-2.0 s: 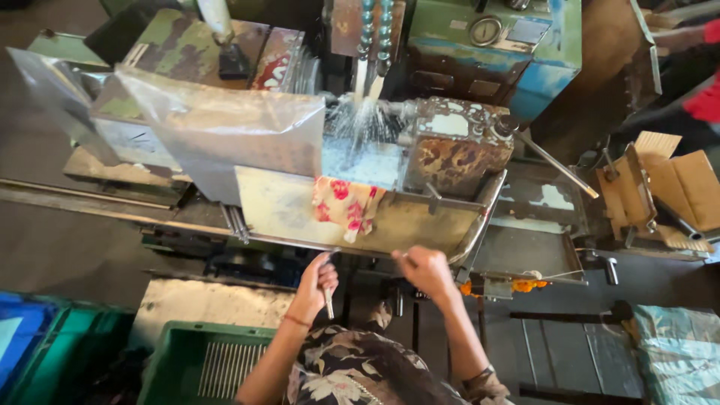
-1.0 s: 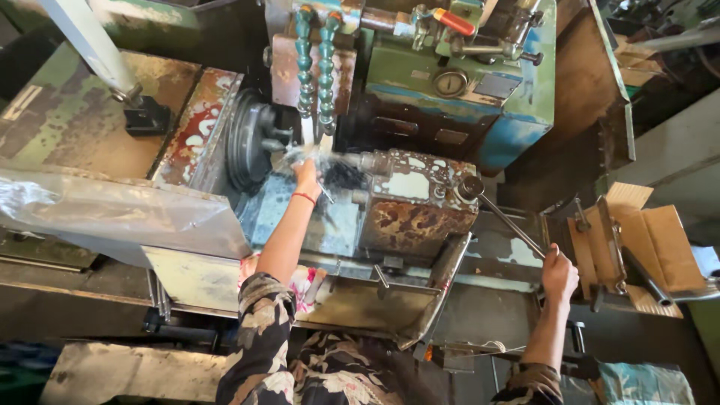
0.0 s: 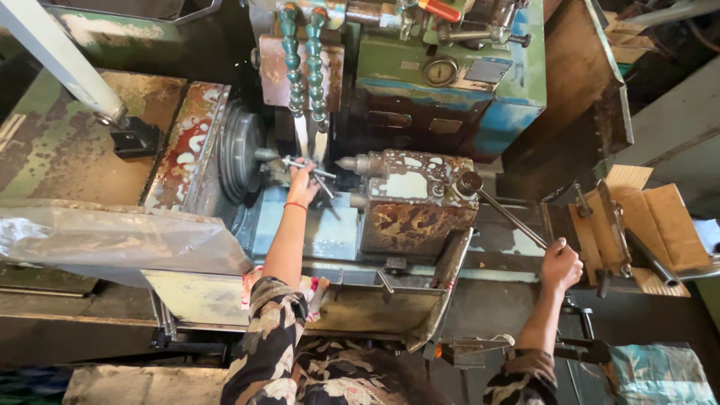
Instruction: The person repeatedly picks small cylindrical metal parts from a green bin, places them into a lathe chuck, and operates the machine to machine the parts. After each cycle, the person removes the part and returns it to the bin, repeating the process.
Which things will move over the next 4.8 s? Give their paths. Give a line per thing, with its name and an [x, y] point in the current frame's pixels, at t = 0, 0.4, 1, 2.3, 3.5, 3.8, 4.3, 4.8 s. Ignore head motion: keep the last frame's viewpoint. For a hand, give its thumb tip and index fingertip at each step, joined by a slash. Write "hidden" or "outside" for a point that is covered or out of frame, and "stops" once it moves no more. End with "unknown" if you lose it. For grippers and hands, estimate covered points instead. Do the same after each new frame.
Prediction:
steel rod: [312, 169] [328, 159] [318, 169] [303, 157] outside outside outside outside
steel rod: [322, 185] [323, 162] [312, 173] [314, 160] hidden hidden hidden hidden
ring-shaped lathe dog: [288, 162] [305, 147] [296, 161] [273, 145] outside outside outside outside
ring-shaped lathe dog: hidden [295, 148] [287, 167] hidden hidden hidden hidden hidden
left hand: [315, 152]/[305, 147] [325, 144]/[310, 137] [313, 153]/[303, 152] [291, 132]/[283, 139] outside outside outside outside
right hand: [563, 234]/[558, 245] [570, 226]/[566, 237] [572, 226]/[565, 238] [535, 316]/[537, 318] outside outside outside outside

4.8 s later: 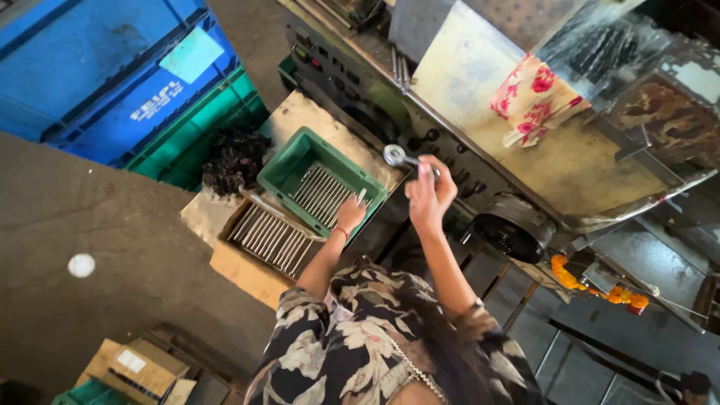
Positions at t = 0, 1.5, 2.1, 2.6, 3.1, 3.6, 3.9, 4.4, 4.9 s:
steel rod: hidden hidden [422, 183] [414, 216] [421, 206] [408, 224] [422, 221] [422, 231] [420, 229]
ring-shaped lathe dog: [404, 159] [435, 214] [451, 189] [432, 192] [430, 204] [433, 198] [432, 211] [452, 205] [445, 202]
small metal tightening key: hidden hidden hidden hidden hidden [453, 214] [455, 228] [468, 229] [467, 225]
left hand: [369, 192]/[362, 192] [326, 253]/[314, 260] [421, 187]/[421, 192] [433, 200]/[436, 181] [438, 216]/[434, 203] [444, 205]/[439, 202] [450, 217]/[442, 213] [459, 209]/[455, 207] [461, 206]/[451, 206]
right hand: [424, 167]/[420, 161] [451, 224]/[448, 218] [467, 204]/[464, 197] [455, 208]/[453, 200] [453, 209]/[442, 222] [450, 215]/[457, 209] [454, 232]/[456, 222] [456, 237]/[446, 246] [463, 226]/[447, 240]

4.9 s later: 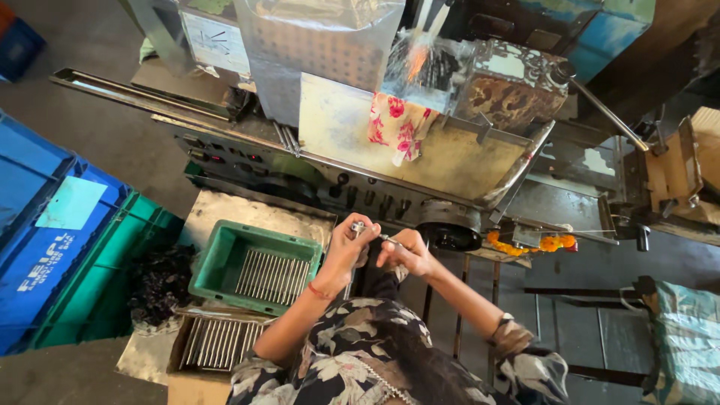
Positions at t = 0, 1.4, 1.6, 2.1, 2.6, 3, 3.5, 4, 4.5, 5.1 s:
steel rod: hidden hidden hidden hidden hidden [429, 36] [433, 44] [447, 35] [435, 50] [424, 37]
steel rod: [352, 262] [355, 194] [393, 145] [436, 72] [431, 75] [430, 72] [435, 68] [436, 43] [427, 57] [424, 42]
ring-shaped lathe dog: [363, 230] [356, 148] [410, 98] [414, 76] [417, 57] [420, 44] [426, 41] [428, 19] [415, 33] [407, 28]
ring-shaped lathe dog: hidden hidden hidden hidden hidden [410, 29] [415, 34] [435, 19] [422, 33] [402, 30]
small metal tightening key: [391, 241] [485, 152] [563, 123] hidden hidden hidden hidden hidden hidden hidden
left hand: [376, 227]/[368, 231] [358, 148]/[357, 149] [418, 100]/[415, 99] [438, 25]/[428, 30] [430, 26]/[428, 30] [430, 28]/[423, 28] [437, 26]/[432, 27] [451, 19]/[435, 14] [438, 27]/[421, 26] [430, 19]/[406, 18]
right hand: [388, 243]/[382, 261] [475, 151]/[471, 151] [556, 118]/[552, 130] [637, 114]/[637, 135] [646, 120]/[639, 139] [646, 121]/[639, 141] [652, 118]/[644, 135] [656, 116]/[649, 130] [657, 114]/[649, 129] [653, 117]/[644, 134]

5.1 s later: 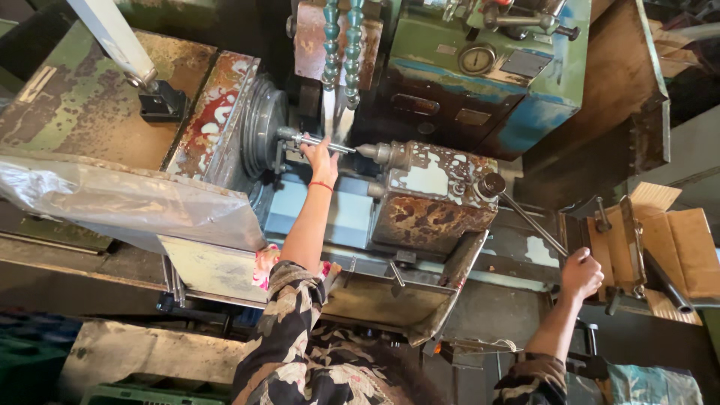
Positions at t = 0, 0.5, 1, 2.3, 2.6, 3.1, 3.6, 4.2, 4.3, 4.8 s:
steel rod: [326, 146] [325, 146] [327, 142] outside outside outside outside outside outside hidden
ring-shaped lathe dog: [298, 141] [297, 142] [300, 134] outside outside outside outside outside outside outside
left hand: [329, 130]/[303, 123] [327, 129]/[301, 122] [316, 121]/[310, 128] [175, 387]/outside outside outside outside outside outside outside
right hand: [587, 243]/[579, 255] [576, 258]/[571, 272] [530, 338]/[522, 347] [196, 391]/[195, 400] outside outside outside outside outside outside

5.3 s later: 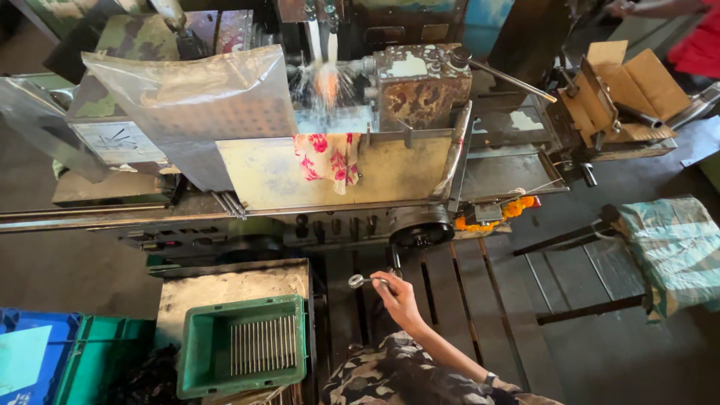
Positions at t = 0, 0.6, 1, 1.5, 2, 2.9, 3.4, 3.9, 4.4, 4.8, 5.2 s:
steel rod: hidden [267, 350] [317, 273] [337, 291] [323, 264] [333, 299] [337, 302] [336, 292] [277, 316] [319, 202] [351, 95]
ring-shaped lathe dog: [361, 281] [355, 274] [337, 260] [338, 262] [329, 258] [340, 260] [338, 259] [330, 264] [255, 308] [304, 164] hidden
small metal tightening key: hidden hidden hidden hidden [359, 254] [370, 269] [370, 264] [348, 283] [414, 205] [469, 116] hidden
left hand: [277, 369]/[273, 375] [290, 359]/[289, 357] [317, 275]/[316, 265] [343, 266]/[333, 256] [344, 258]/[335, 257] [349, 258]/[347, 257] [348, 254]/[342, 257] [334, 256]/[335, 259] [242, 292]/[251, 304] [308, 162]/[305, 164] [345, 57]/[339, 64]
right hand: [375, 282]/[372, 278] [368, 276]/[365, 270] [354, 263]/[350, 257] [358, 264]/[356, 258] [359, 254]/[359, 264] [365, 278]/[363, 284] [366, 270]/[370, 285] [348, 292]/[363, 292] [404, 206]/[399, 207] [463, 113]/[459, 114] [542, 65]/[551, 75]

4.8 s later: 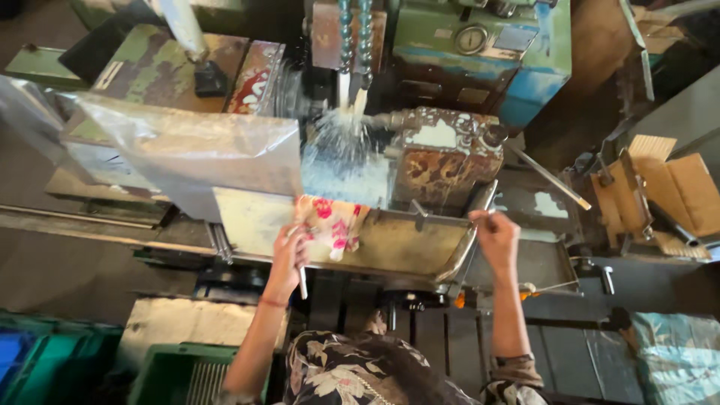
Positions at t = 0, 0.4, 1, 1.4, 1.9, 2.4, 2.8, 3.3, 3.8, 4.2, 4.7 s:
steel rod: hidden hidden hidden [352, 113] [362, 127] [369, 112] [364, 120] [350, 118] [350, 117] [361, 124] [283, 245]
steel rod: [303, 277] [365, 159] [363, 141] [361, 142] [364, 139] [364, 114] [359, 121] [351, 112] stops
ring-shaped lathe dog: hidden hidden hidden [331, 109] [341, 115] [350, 100] [344, 107] [328, 113] [328, 111] [339, 96] [278, 228]
ring-shaped lathe dog: [296, 231] hidden hidden hidden hidden [342, 102] [339, 110] [330, 109] [331, 108] [328, 109] [322, 109]
left hand: [300, 230]/[297, 230] [365, 120]/[358, 124] [355, 103]/[352, 106] [352, 108]/[349, 106] [358, 102]/[355, 103] [364, 96]/[350, 95] [361, 101]/[347, 102] [350, 99]/[328, 100] [347, 97]/[329, 100] [353, 97]/[351, 103] [288, 225]/[291, 234]
right hand: [480, 216]/[476, 215] [579, 171]/[586, 183] [583, 175]/[579, 192] [584, 177]/[579, 194] [587, 177]/[584, 190] [591, 174]/[587, 186] [592, 173]/[587, 184] [591, 174]/[585, 187] [585, 185]/[585, 201] [494, 277]/[491, 284] [511, 256]/[508, 261]

